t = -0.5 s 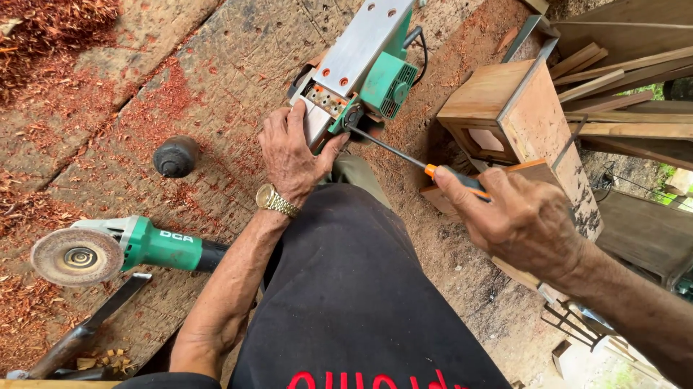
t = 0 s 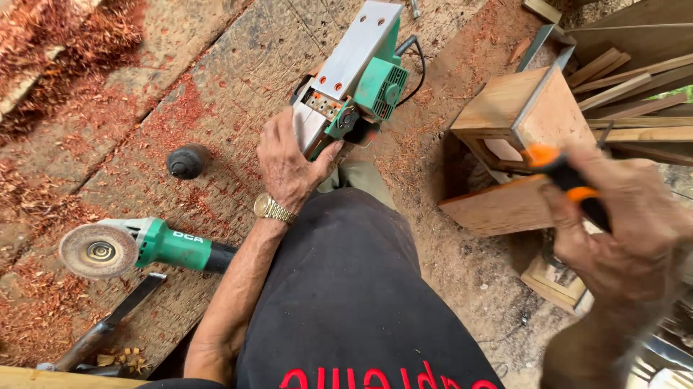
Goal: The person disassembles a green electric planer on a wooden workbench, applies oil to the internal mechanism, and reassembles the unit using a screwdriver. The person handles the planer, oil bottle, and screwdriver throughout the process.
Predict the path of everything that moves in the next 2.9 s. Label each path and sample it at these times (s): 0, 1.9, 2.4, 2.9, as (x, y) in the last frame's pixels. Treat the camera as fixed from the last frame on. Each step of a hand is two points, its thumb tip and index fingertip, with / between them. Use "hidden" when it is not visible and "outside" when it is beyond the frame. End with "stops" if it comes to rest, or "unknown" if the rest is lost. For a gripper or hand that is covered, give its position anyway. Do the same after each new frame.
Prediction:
small dark oil bottle: (187, 162) (362, 222) (445, 182) (421, 209)
left hand: (338, 148)/(289, 109) (380, 215)/(354, 220) (459, 186)/(438, 179) (435, 204)/(415, 195)

